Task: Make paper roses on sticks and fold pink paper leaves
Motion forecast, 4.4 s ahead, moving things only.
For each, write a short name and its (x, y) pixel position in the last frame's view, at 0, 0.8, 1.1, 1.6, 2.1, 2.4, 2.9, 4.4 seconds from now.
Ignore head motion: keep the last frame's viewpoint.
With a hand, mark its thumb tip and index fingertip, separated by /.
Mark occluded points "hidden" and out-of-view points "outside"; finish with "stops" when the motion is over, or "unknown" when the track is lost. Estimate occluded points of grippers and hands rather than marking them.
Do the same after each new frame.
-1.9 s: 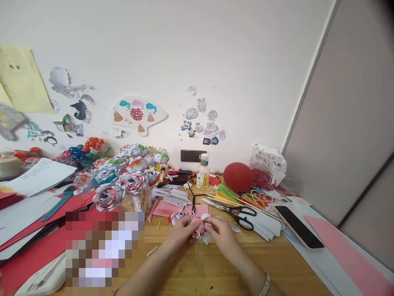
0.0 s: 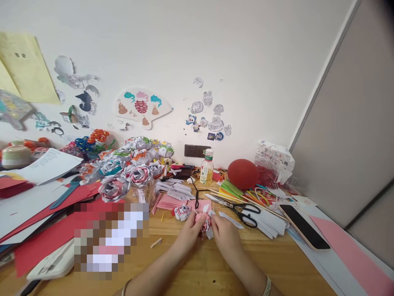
pink and white paper rose with a loose strip: (206, 221) (203, 219) (202, 218) (199, 217) (201, 216) (204, 221) (207, 227) (207, 249)
right hand: (213, 220)/(209, 222) (212, 226)/(205, 210) (211, 229)/(202, 210) (211, 230)/(201, 207) (208, 224)/(204, 204) (209, 219)/(204, 206) (210, 216)/(208, 214) (205, 235)/(210, 231)

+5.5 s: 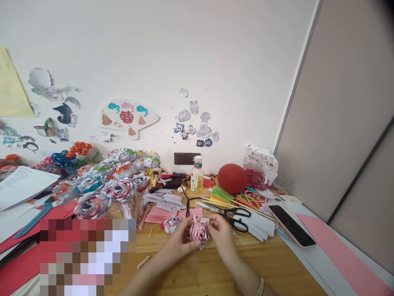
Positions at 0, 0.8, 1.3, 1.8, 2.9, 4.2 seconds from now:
pink and white paper rose with a loose strip: (199, 234) (192, 233) (189, 229) (190, 228) (191, 235) (191, 236)
left hand: (201, 243)/(198, 218) (192, 239)/(195, 217) (195, 234)/(192, 213) (196, 235)/(192, 212) (189, 248)/(191, 209) unknown
right hand: (202, 222)/(204, 223) (201, 232)/(192, 231) (200, 249)/(192, 217) (200, 249)/(194, 214) (190, 246)/(189, 224) (197, 244)/(187, 225)

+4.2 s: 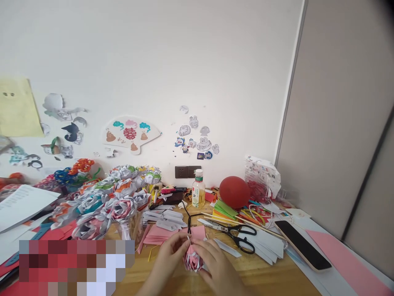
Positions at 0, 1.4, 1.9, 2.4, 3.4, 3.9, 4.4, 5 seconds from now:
pink and white paper rose with a loose strip: (193, 259) (202, 291) (200, 251) (196, 259) (199, 260) (197, 262) (198, 268) (193, 262)
right hand: (200, 269)/(189, 246) (199, 274)/(202, 270) (206, 240)/(212, 247) (200, 250)/(201, 254) (207, 257)/(203, 260) (208, 260)/(197, 250) (204, 264)/(200, 254) (203, 255)/(205, 259)

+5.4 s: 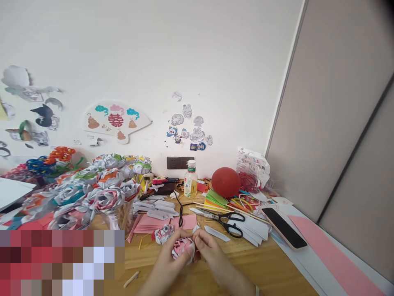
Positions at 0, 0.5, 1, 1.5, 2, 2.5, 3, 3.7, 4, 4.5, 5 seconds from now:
pink and white paper rose with a loose strip: (183, 250) (183, 252) (180, 247) (182, 250) (188, 235) (186, 236) (189, 235) (189, 235) (189, 235) (190, 239) (190, 239)
left hand: (192, 246)/(192, 241) (197, 249)/(194, 250) (191, 239)/(188, 247) (191, 240)/(191, 246) (192, 242)/(185, 216) (188, 241)/(187, 223) (187, 243)/(187, 222) (189, 243)/(190, 225) (188, 243)/(188, 218) (187, 246)/(189, 225) (189, 245)/(191, 227)
right hand: (195, 239)/(194, 247) (193, 249)/(196, 250) (190, 251)/(196, 249) (187, 252)/(194, 250) (194, 237)/(191, 221) (193, 244)/(188, 223) (196, 238)/(193, 218) (194, 242)/(190, 222) (194, 242)/(190, 223) stops

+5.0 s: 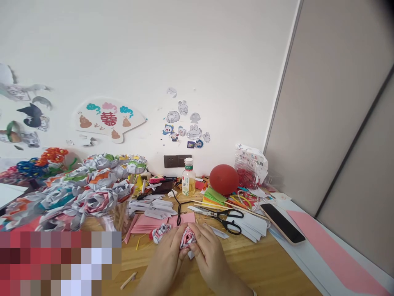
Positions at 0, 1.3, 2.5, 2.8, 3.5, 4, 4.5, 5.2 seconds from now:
pink and white paper rose with a loose strip: (188, 238) (187, 239) (191, 255) (190, 251) (188, 251) (182, 243) (182, 244) (187, 246)
thin wooden stick: hidden hidden hidden hidden (243, 203) (202, 214) (209, 230) (215, 244)
left hand: (186, 244)/(188, 226) (185, 244)/(186, 227) (186, 272)/(198, 243) (186, 263)/(195, 237) (182, 262)/(197, 244) (183, 249)/(187, 228) (187, 246)/(189, 241) (185, 252)/(193, 234)
right hand: (192, 244)/(187, 224) (190, 242)/(183, 228) (217, 222)/(211, 215) (230, 213)/(225, 205) (245, 208)/(243, 211) (212, 223)/(200, 214) (205, 226)/(205, 233) (196, 235)/(197, 239)

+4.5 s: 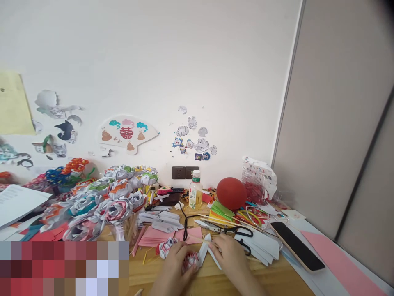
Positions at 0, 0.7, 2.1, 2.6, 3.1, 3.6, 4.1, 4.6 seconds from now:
pink and white paper rose with a loose strip: (190, 261) (195, 263) (203, 264) stops
white and pink finished paper rose: (167, 247) (167, 247) (184, 240) (191, 253) (188, 258) (188, 268) (188, 274) (190, 273)
thin wooden stick: (217, 247) (223, 263) (226, 249) (205, 261) (204, 269) (208, 264) (208, 268) (210, 268)
left hand: (195, 263)/(197, 257) (193, 270)/(201, 250) (181, 249)/(184, 228) (201, 270)/(194, 234) (197, 276)/(195, 241) outside/(191, 233) (206, 293)/(198, 262) (207, 288)/(199, 262)
right hand: (213, 242)/(213, 250) (204, 252)/(204, 257) (212, 243)/(206, 240) (199, 265)/(195, 241) (197, 271)/(192, 243) (198, 283)/(198, 259) (198, 285)/(199, 266) (198, 285)/(200, 276)

